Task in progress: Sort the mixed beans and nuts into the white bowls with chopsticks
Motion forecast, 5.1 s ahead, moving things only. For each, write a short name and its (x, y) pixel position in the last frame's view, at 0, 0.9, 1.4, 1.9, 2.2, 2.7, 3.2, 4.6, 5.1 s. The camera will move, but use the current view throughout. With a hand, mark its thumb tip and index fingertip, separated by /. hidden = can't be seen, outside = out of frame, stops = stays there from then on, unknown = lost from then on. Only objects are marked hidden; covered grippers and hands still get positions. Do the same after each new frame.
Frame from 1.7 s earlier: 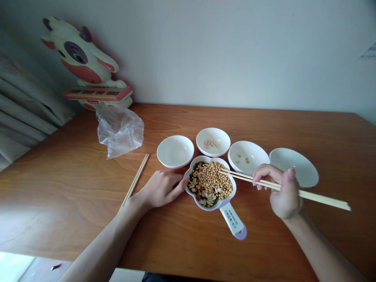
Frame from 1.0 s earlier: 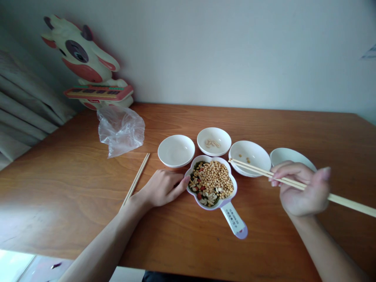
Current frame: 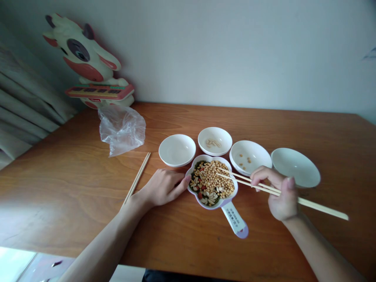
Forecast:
pair of wooden chopsticks: (283, 195) (281, 194) (282, 194) (281, 195) (287, 193) (311, 183) (298, 191) (282, 192) (278, 191)
right hand: (289, 179)/(254, 190) (284, 179)/(252, 189) (282, 178)/(253, 189) (278, 176)/(252, 188) (288, 174)/(258, 188) (359, 175)/(294, 176) (317, 171)/(272, 195) (300, 170)/(263, 197) (283, 170)/(257, 198)

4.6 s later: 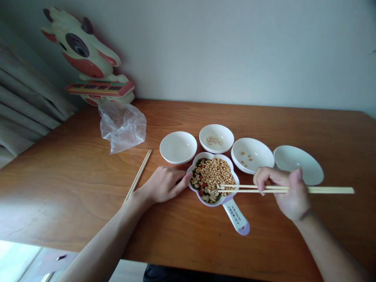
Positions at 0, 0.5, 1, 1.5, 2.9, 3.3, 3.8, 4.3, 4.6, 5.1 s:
pair of wooden chopsticks: (286, 190) (282, 188) (281, 184) (281, 184) (309, 180) (320, 172) (313, 181) (285, 181) (294, 185) (287, 192)
small pale nut piece: hidden hidden hidden hidden (233, 168) (251, 148) (239, 144) (228, 148) (227, 152) (217, 173)
right hand: (305, 168)/(266, 195) (287, 167)/(259, 195) (301, 161)/(261, 188) (286, 159)/(261, 188) (335, 156)/(292, 178) (369, 156)/(316, 170) (330, 161)/(285, 171) (279, 162)/(258, 169) (286, 164)/(263, 175) (282, 171)/(258, 191)

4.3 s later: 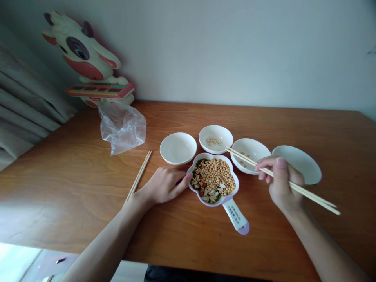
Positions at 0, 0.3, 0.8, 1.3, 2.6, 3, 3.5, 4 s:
pair of wooden chopsticks: (283, 180) (291, 184) (285, 191) (277, 191) (282, 189) (283, 191) (283, 191) (287, 192)
small pale nut piece: (227, 149) (226, 153) (217, 173) (214, 192) hidden hidden hidden hidden
right hand: (277, 162)/(257, 169) (284, 164)/(262, 175) (279, 171)/(257, 190) (288, 171)/(258, 199) (287, 173)/(252, 184) (279, 173)/(252, 186) (278, 172)/(252, 186) (289, 176)/(255, 187)

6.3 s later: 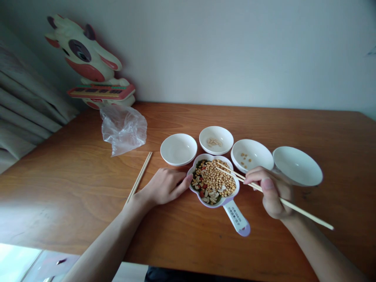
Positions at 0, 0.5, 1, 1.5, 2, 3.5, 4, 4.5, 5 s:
pair of wooden chopsticks: (274, 196) (279, 199) (284, 201) (283, 197) (281, 194) (306, 197) (303, 207) (274, 199) (277, 199)
right hand: (261, 180)/(247, 185) (267, 182)/(249, 187) (273, 182)/(253, 190) (279, 179)/(253, 188) (271, 175)/(252, 188) (317, 183)/(276, 182) (297, 187)/(267, 188) (266, 186)/(247, 190) (268, 182)/(249, 190)

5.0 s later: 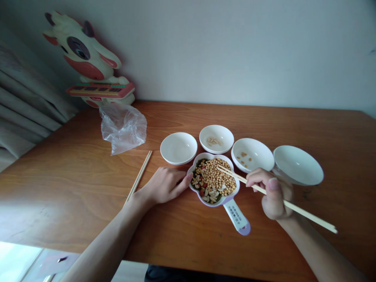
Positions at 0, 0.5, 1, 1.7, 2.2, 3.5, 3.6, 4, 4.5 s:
pair of wooden chopsticks: (277, 198) (280, 200) (276, 198) (274, 197) (273, 194) (274, 194) (273, 193) (277, 194) (289, 187)
right hand: (269, 181)/(249, 189) (274, 183)/(251, 190) (268, 182)/(248, 188) (265, 182)/(246, 185) (262, 177)/(246, 184) (266, 175)/(249, 185) (264, 175)/(249, 186) (268, 175)/(250, 186) (287, 166)/(259, 181)

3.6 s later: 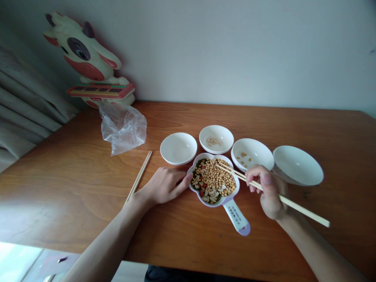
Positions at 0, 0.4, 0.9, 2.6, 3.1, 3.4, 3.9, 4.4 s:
pair of wooden chopsticks: (273, 193) (277, 194) (289, 187) hidden hidden hidden (303, 193) (281, 192)
right hand: (263, 175)/(249, 186) (267, 175)/(250, 186) (286, 166)/(258, 181) unknown

